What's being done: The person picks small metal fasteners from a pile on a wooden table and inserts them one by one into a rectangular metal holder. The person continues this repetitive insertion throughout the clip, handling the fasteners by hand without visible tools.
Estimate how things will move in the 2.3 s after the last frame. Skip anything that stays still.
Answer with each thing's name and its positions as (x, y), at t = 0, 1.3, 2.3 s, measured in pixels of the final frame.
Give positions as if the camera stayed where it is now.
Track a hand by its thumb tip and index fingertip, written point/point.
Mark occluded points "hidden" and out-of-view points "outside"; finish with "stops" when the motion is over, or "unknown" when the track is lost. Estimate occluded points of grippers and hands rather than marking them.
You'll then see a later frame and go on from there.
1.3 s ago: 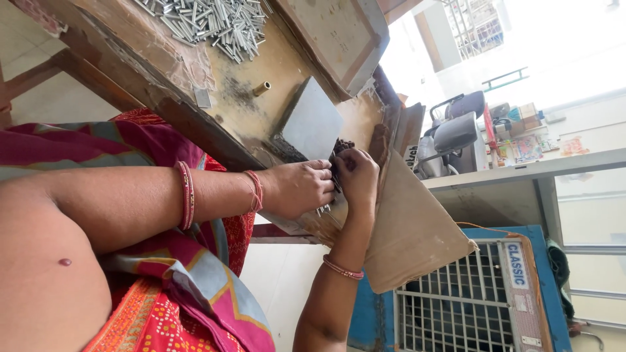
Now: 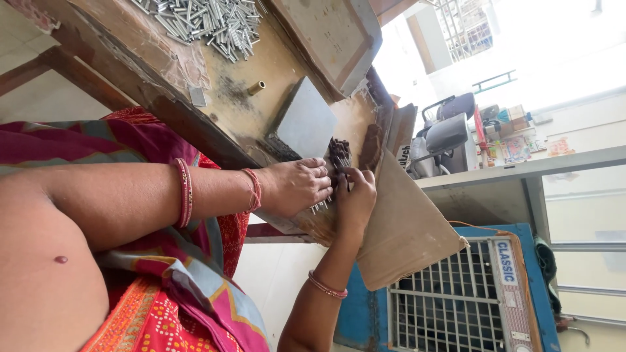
left hand: (311, 200)/(328, 186) (307, 202)/(324, 187) (317, 200)/(342, 170)
right hand: (345, 176)/(347, 170) (343, 177)/(343, 173) outside

